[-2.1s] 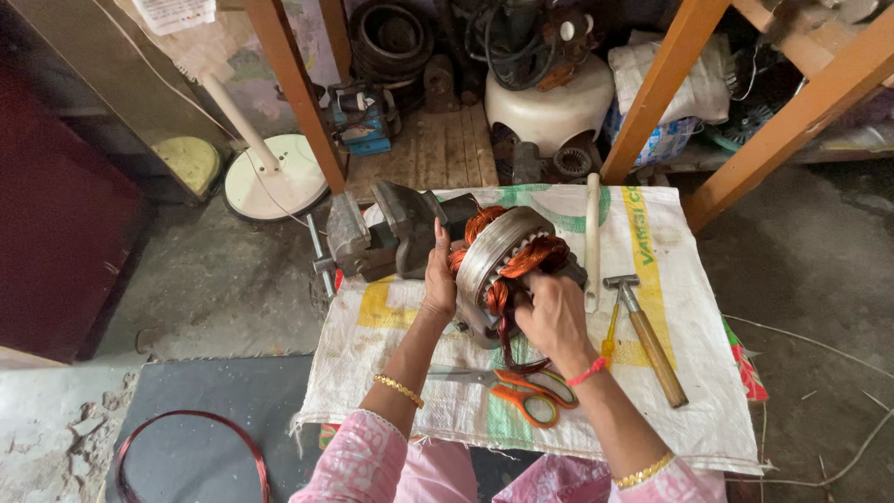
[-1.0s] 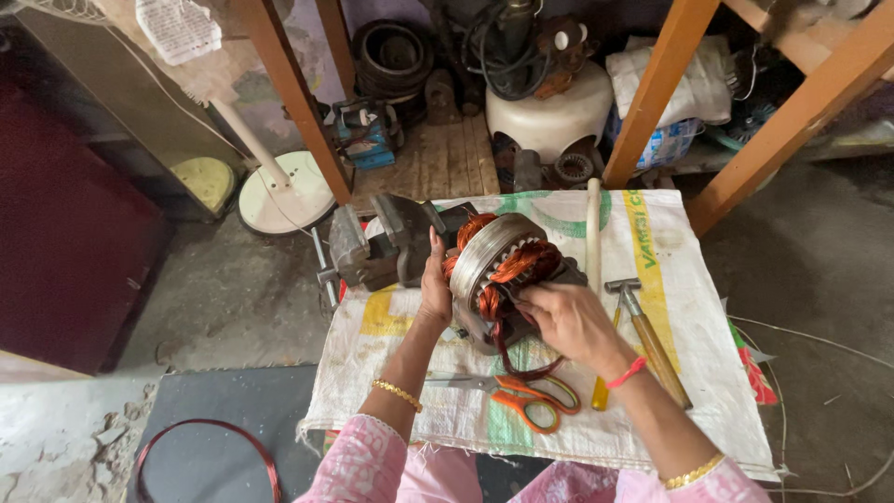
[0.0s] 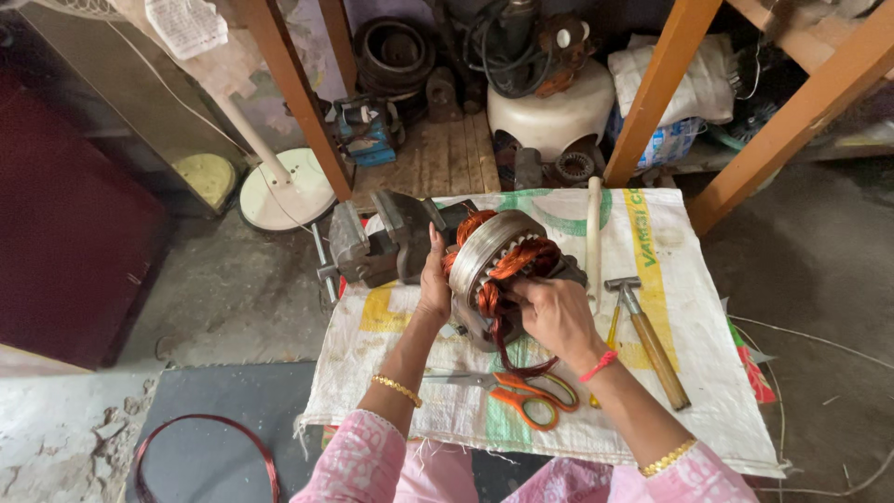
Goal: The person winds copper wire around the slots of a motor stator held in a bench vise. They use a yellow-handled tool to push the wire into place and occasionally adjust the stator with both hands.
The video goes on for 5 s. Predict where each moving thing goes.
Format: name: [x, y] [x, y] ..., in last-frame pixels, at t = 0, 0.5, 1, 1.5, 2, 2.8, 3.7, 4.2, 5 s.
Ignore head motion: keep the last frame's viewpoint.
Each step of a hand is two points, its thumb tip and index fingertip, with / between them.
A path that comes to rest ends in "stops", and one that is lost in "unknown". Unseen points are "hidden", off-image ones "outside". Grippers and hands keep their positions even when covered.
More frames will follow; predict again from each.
left hand: [435, 240]/[443, 230] [439, 195]/[467, 190] [558, 272]/[544, 236] [538, 240]/[540, 227] [532, 232]/[529, 215] [492, 330]/[466, 240] [504, 324]/[483, 253] [506, 317]/[449, 218] [517, 248]/[506, 223]
right hand: [531, 300]/[510, 286] [534, 315]/[531, 312] [497, 325]/[516, 320] [497, 313]/[513, 315] [499, 319]/[515, 317] [498, 300]/[539, 233] [501, 291]/[541, 240] [511, 330]/[531, 312] [504, 317]/[532, 323]

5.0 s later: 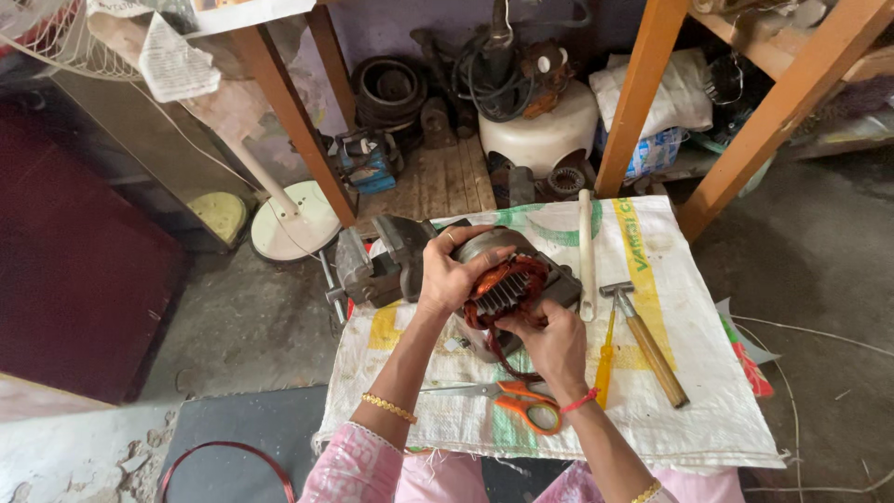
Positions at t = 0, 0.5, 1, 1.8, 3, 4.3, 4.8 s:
dark red copper wire coil: [511, 349] [513, 347] [514, 348] [532, 356] [548, 360] [538, 358] [533, 337]
left hand: [505, 256]/[494, 234] [506, 253]/[493, 231] [507, 254]/[494, 233] [430, 307]/[406, 295] [546, 255]/[498, 207] [547, 257]/[511, 234] [545, 255]/[515, 236]
right hand: [500, 323]/[527, 327] [501, 320]/[535, 334] [503, 319]/[534, 337] [554, 334]/[543, 351] [490, 342]/[491, 357] [497, 396]/[507, 395] [551, 363]/[543, 353]

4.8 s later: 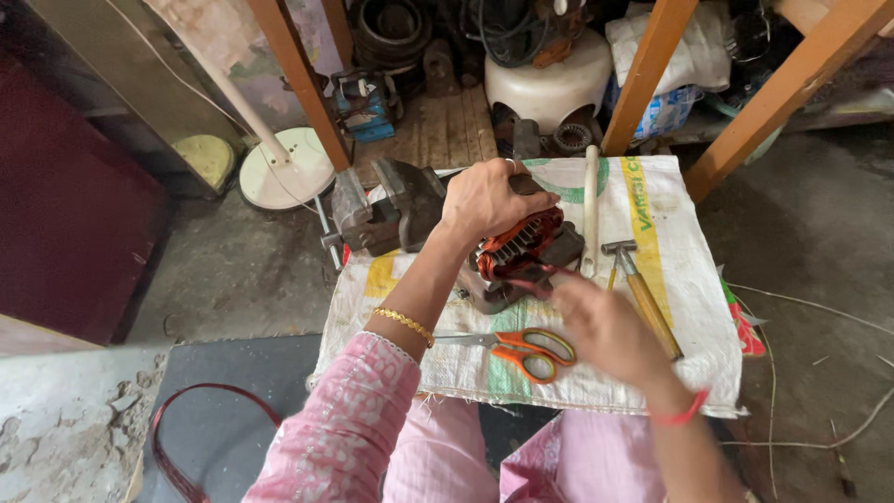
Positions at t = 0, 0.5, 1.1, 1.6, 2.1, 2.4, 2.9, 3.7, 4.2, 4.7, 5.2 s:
dark red copper wire coil: [538, 284] [533, 271] [520, 278] [519, 281] [519, 277] [520, 277] [522, 277] [557, 291] [555, 297] [531, 319] [535, 309]
left hand: [554, 201]/[523, 182] [433, 243]/[428, 242] [518, 296]/[522, 303] [512, 282]/[516, 288] [500, 277]/[512, 276] [501, 277]/[512, 276] [507, 279]/[517, 278] [522, 351]/[518, 356] [569, 200]/[549, 179] [556, 213]/[549, 190] [547, 187]/[506, 162]
right hand: [554, 310]/[547, 300] [545, 276]/[552, 285] [533, 279]/[544, 288] [538, 285]/[547, 293] [539, 282]/[550, 292] [540, 283]/[552, 292] [539, 281]/[552, 292] [549, 334]/[553, 320] [543, 349]/[550, 318] [533, 252]/[523, 273] [529, 257]/[525, 274]

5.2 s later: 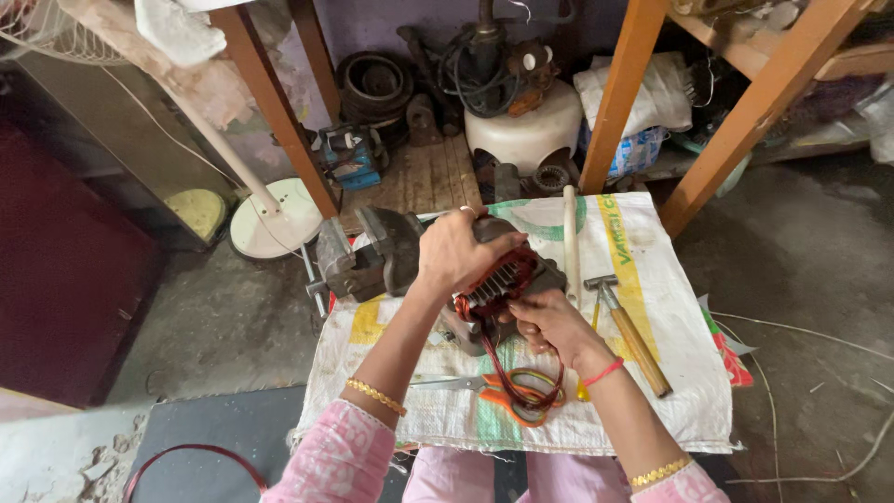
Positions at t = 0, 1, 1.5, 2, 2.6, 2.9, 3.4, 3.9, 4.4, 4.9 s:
dark red copper wire coil: [521, 356] [530, 358] [520, 365] [522, 355] [527, 359] [552, 362] [550, 356] [553, 360] [523, 349] [501, 296]
left hand: [524, 239]/[485, 215] [516, 249]/[484, 199] [525, 295]/[529, 252] [529, 271]/[530, 249] [528, 282]/[526, 240] [556, 400]/[577, 326] [553, 333]/[563, 322] [550, 337]/[562, 326] [508, 367]/[500, 351] [494, 307]/[501, 331]
right hand: [513, 304]/[510, 321] [517, 298]/[515, 316] [521, 319]/[517, 340] [553, 357]/[544, 371] [574, 364]/[559, 374] [575, 367]/[557, 374] [500, 394]/[513, 342] [505, 371]/[512, 341] [527, 342]/[518, 324] [514, 284]/[526, 284]

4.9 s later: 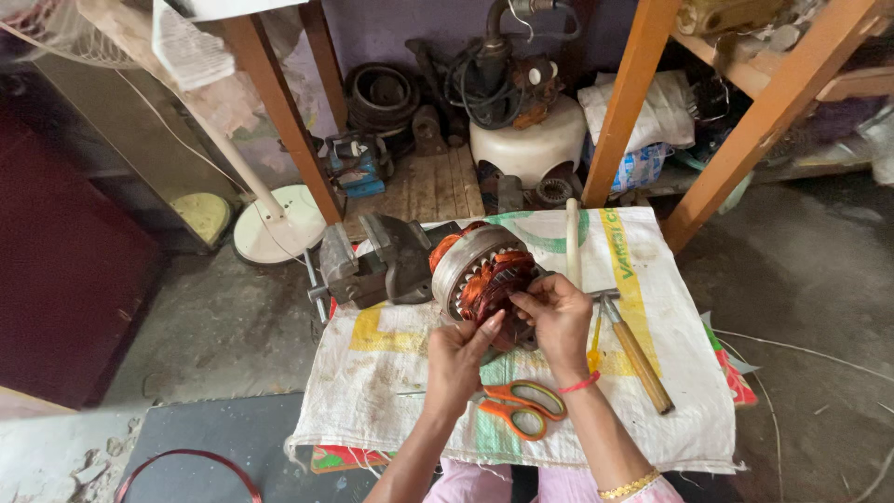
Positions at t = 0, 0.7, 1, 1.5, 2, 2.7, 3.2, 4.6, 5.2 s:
left hand: [495, 316]/[502, 340] [487, 326]/[497, 345] [469, 311]/[480, 351] [477, 306]/[490, 342] [502, 327]/[495, 292] [497, 317]/[499, 345] [497, 308]/[501, 340] [488, 312]/[493, 331] [488, 314]/[492, 329]
right hand: [515, 294]/[527, 294] [525, 305]/[505, 291] [522, 306]/[503, 290] [523, 314]/[489, 278] [532, 324]/[507, 297] [499, 307]/[505, 331] [508, 301]/[515, 323] [561, 295]/[547, 279] [532, 310]/[537, 292]

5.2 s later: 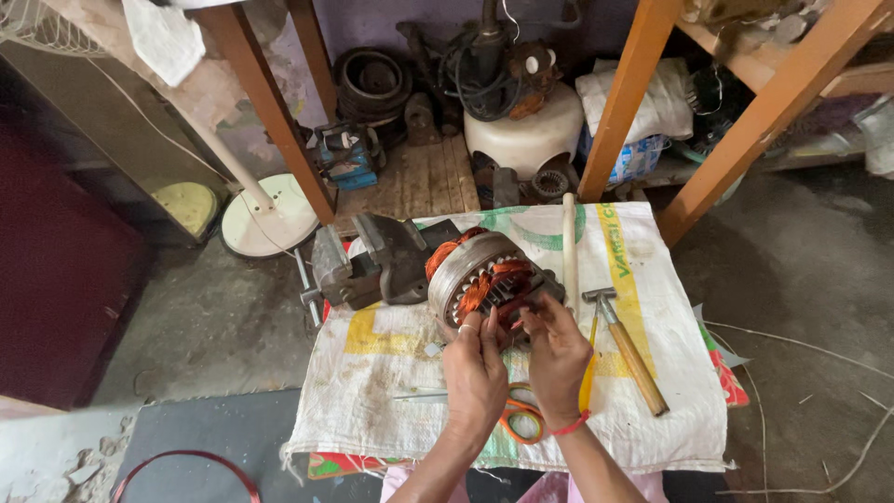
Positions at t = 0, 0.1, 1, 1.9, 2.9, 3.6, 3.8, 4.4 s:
dark red copper wire coil: [513, 306] [510, 307] [503, 300] [493, 314] [495, 314] [490, 319] stops
left hand: [486, 320]/[491, 335] [486, 319]/[491, 336] [492, 324]/[490, 326] [445, 276]/[433, 256] [467, 269]/[479, 249] [461, 274]/[471, 269] [466, 274]/[470, 261] [470, 271]/[470, 256]
right hand: [532, 314]/[536, 295] [526, 314]/[534, 291] [521, 300]/[521, 300] [509, 298]/[508, 287] [507, 302]/[509, 295] [508, 300]/[507, 290] [504, 304]/[508, 293] [495, 306]/[504, 302]

